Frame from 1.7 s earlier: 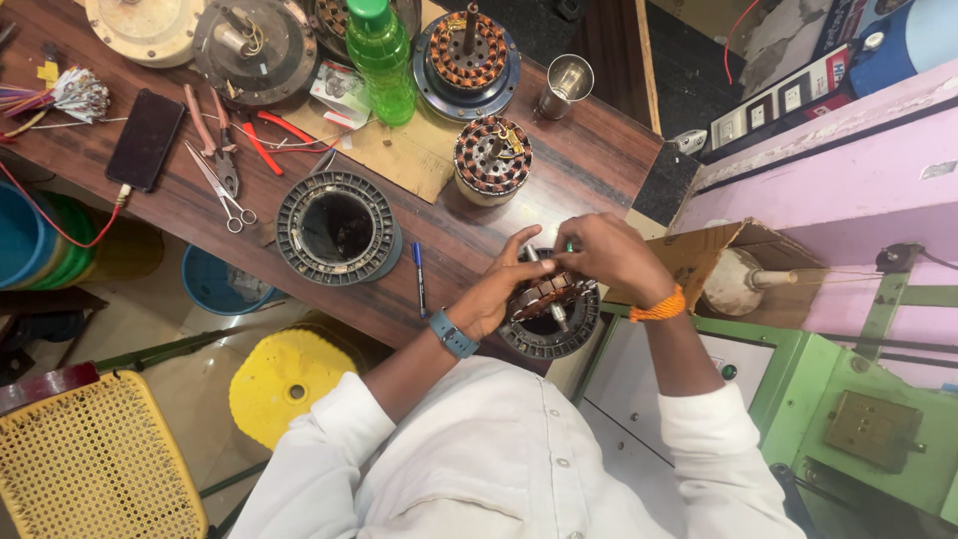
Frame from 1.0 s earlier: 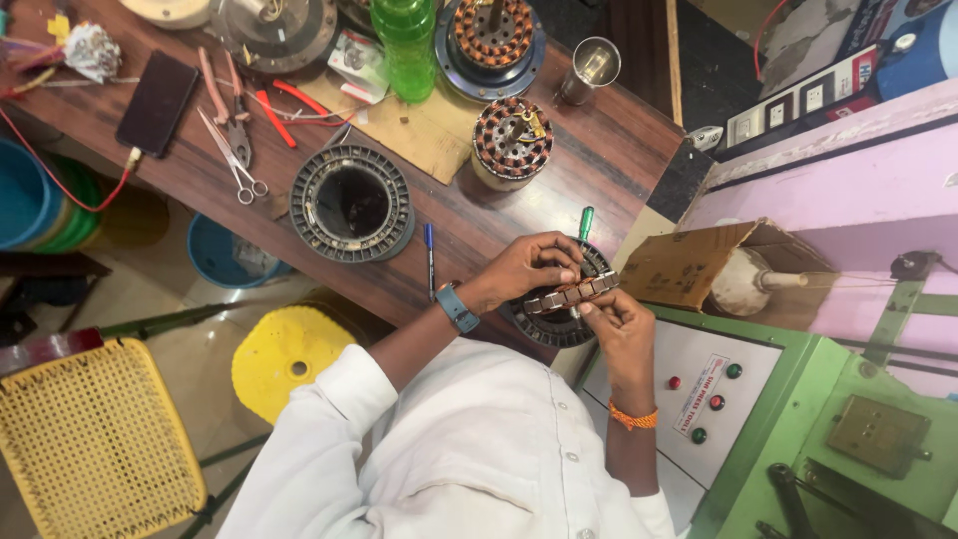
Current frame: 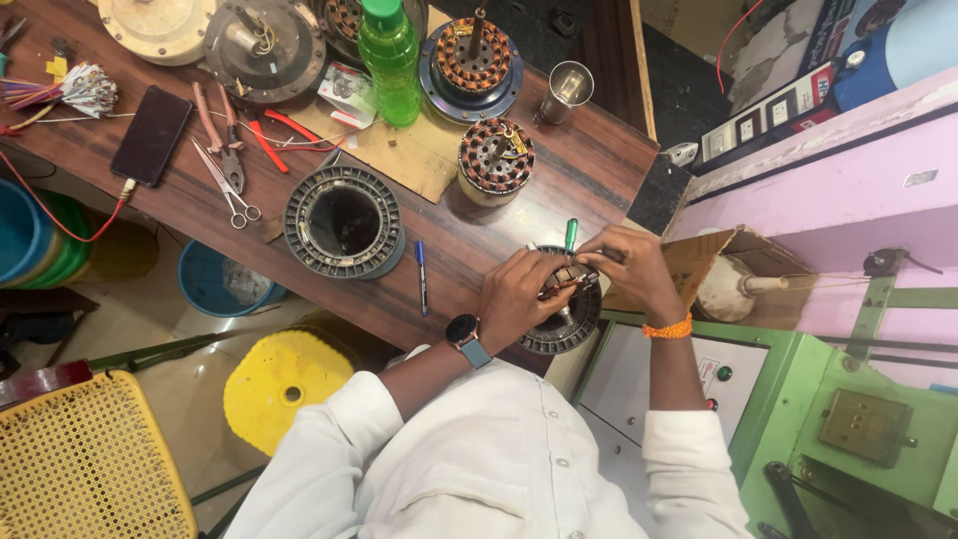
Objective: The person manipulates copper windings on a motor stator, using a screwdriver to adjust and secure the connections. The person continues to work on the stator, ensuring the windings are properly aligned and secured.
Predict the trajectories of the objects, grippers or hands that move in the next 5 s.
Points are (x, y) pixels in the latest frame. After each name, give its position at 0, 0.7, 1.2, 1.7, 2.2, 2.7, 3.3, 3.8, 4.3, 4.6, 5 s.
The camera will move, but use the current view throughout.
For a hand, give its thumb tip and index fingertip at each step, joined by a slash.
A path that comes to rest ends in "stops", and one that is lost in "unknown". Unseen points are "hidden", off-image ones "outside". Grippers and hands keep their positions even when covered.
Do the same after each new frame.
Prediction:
copper-wound stator with shaft: (567, 283) (545, 300) (554, 299) (559, 295) (546, 290) (536, 304) (567, 296) (555, 289) (544, 296) (539, 300) (550, 309)
left hand: (570, 289)/(564, 261) (556, 276)/(550, 228) (551, 295)/(554, 271) (574, 301)/(562, 281) (552, 275)/(537, 251) (542, 278)/(531, 221) (574, 314)/(566, 279) (569, 297)/(559, 276) (542, 268)/(534, 231) (542, 280)/(533, 219) (548, 298)/(557, 267)
right hand: (578, 257)/(581, 249) (569, 287)/(578, 278) (575, 307)/(575, 309) (583, 282)/(591, 277) (553, 263)/(568, 252) (555, 294)/(564, 287) (582, 308)/(580, 307) (576, 269)/(585, 264) (539, 260)/(547, 245) (561, 302)/(571, 296) (556, 319)/(556, 326)

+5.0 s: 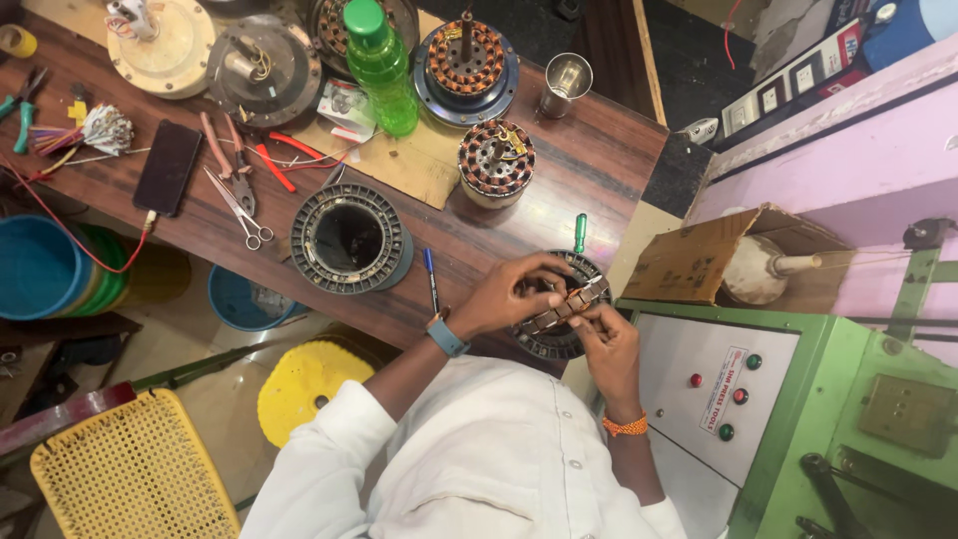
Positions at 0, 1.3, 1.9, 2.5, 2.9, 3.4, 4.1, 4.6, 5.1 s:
copper-wound stator with shaft: (564, 307) (556, 282) (559, 291) (558, 295) (554, 297) (564, 290) (561, 286) (556, 299) (561, 298)
left hand: (560, 297)/(568, 265) (572, 286)/(561, 264) (564, 276)/(547, 242) (552, 279)/(542, 233) (543, 284)/(534, 246) (577, 298)/(565, 263) (579, 290)/(563, 272) (553, 276)/(540, 233) (549, 281)/(542, 247)
right hand: (571, 317)/(573, 323) (599, 265)/(604, 260) (563, 260)/(573, 246) (574, 308)/(578, 302) (562, 313)/(566, 308) (594, 299)/(595, 297) (578, 261)/(588, 254) (552, 265)/(555, 253) (577, 313)/(585, 313)

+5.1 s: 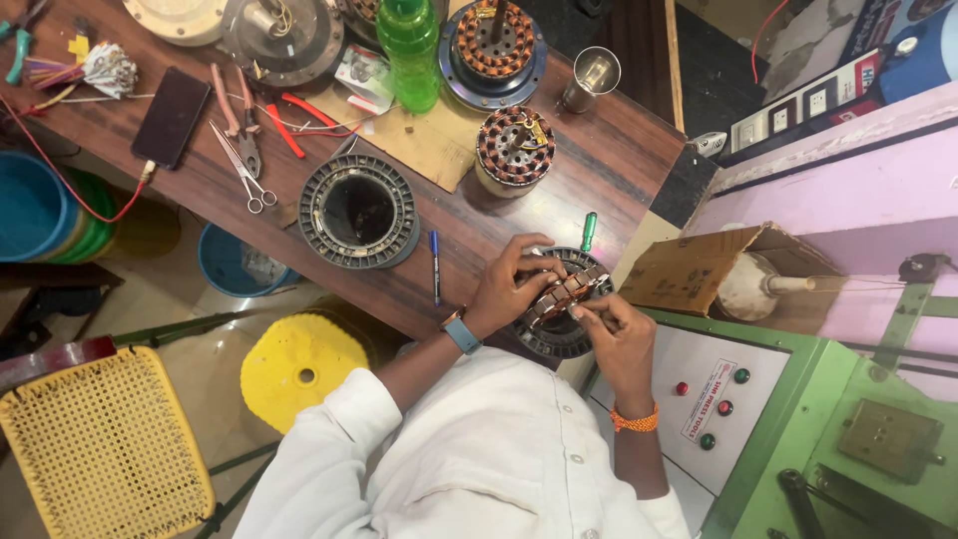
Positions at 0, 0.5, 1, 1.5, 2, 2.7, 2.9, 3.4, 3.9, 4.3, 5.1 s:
left hand: (553, 276)/(550, 240) (586, 292)/(577, 259) (582, 288)/(571, 268) (568, 264)/(566, 246) (561, 278)/(546, 221) (586, 287)/(572, 270) (586, 287)/(574, 271) (579, 280)/(565, 258) (560, 266)/(546, 211) (554, 276)/(546, 226) (565, 300)/(568, 261)
right hand: (576, 310)/(584, 311) (594, 295)/(596, 294) (595, 254)/(606, 249) (570, 255)/(585, 242) (575, 306)/(585, 302) (611, 287)/(616, 282) (607, 263)/(614, 258) (580, 262)/(588, 253) (565, 264)/(576, 253) (576, 304)/(581, 304) (592, 302)/(591, 305)

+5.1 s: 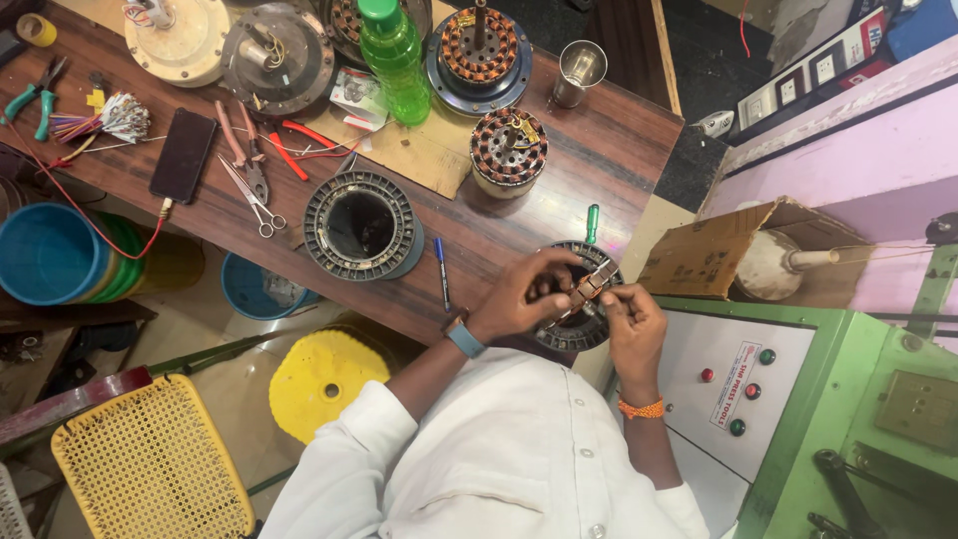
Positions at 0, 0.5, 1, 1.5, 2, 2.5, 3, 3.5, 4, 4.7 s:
left hand: (573, 296)/(573, 256) (601, 293)/(582, 278) (598, 283)/(579, 270) (567, 269)/(549, 218) (562, 284)/(556, 226) (594, 287)/(580, 269) (595, 286)/(576, 272) (560, 262)/(549, 220) (568, 266)/(563, 229) (601, 287)/(585, 272)
right hand: (602, 295)/(602, 298) (631, 278)/(634, 276) (597, 253)/(610, 247) (569, 257)/(581, 242) (589, 300)/(595, 300) (620, 284)/(622, 279) (593, 256)/(605, 248) (567, 263)/(579, 251) (595, 303)/(603, 301) (624, 268)/(630, 263)

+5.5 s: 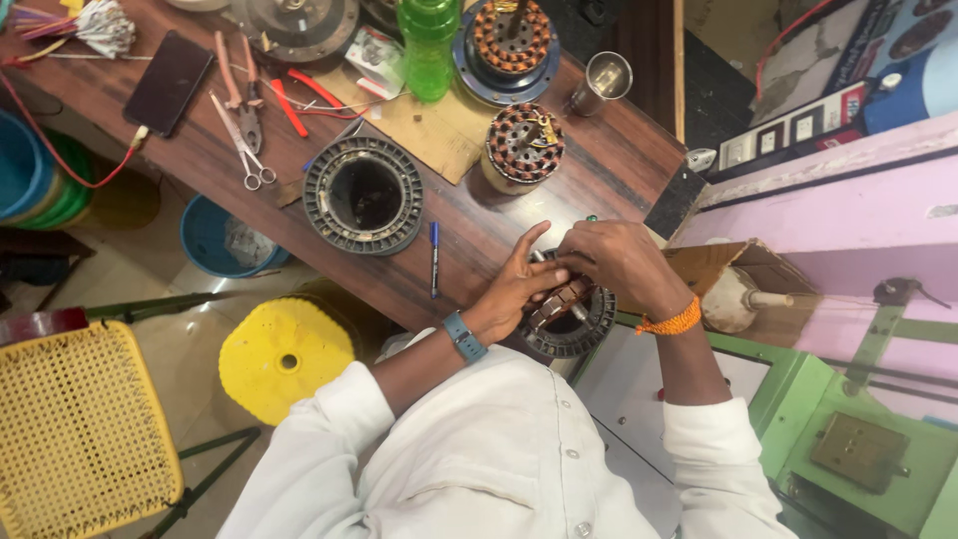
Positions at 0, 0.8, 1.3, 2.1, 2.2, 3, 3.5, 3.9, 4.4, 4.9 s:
copper-wound stator with shaft: (560, 301) (571, 294) (565, 287) (553, 308) (562, 302) (575, 285) (571, 286) (559, 304) stops
left hand: (561, 273)/(546, 223) (578, 314)/(569, 268) (578, 293)/(563, 278) (559, 284)/(541, 217) (555, 290)/(544, 225) (585, 300)/(580, 262) (585, 297)/(567, 277) (561, 273)/(548, 233) (562, 286)/(546, 224) (546, 307)/(544, 260)
right hand: (568, 262)/(572, 254) (592, 299)/(592, 303) (590, 270)/(600, 266) (574, 289)/(585, 283) (573, 306)/(586, 302) (606, 284)/(610, 289) (589, 266)/(601, 262) (570, 263)/(580, 257) (582, 296)/(594, 293) (576, 316)/(580, 314)

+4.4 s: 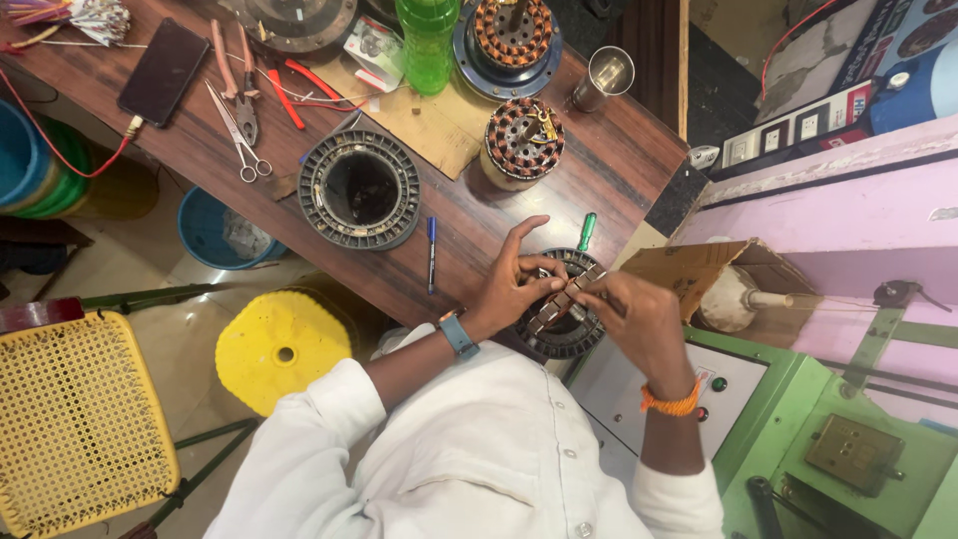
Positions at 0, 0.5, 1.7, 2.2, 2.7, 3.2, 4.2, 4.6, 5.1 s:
copper-wound stator with shaft: (561, 301) (559, 304) (574, 280) (579, 278) (574, 271) (588, 267) (581, 253) (580, 254) (569, 261)
black ribbed cylindrical housing: (561, 310) (561, 310) (561, 310) (561, 310) (556, 283) (574, 272) (573, 240) stops
left hand: (560, 283)/(545, 220) (544, 304)/(542, 256) (595, 288)/(594, 257) (590, 297)/(597, 270) (594, 277)/(590, 268) (630, 278)/(629, 238) (577, 272)/(586, 237) (577, 265)/(585, 234) (574, 278)/(578, 250)
right hand: (579, 294)/(592, 290) (574, 313)/(578, 312) (629, 279)/(633, 276) (614, 273)/(615, 272) (595, 272)/(593, 276) (604, 276)/(600, 281) (580, 305)/(581, 304) (615, 262)/(617, 259) (595, 254)/(597, 248)

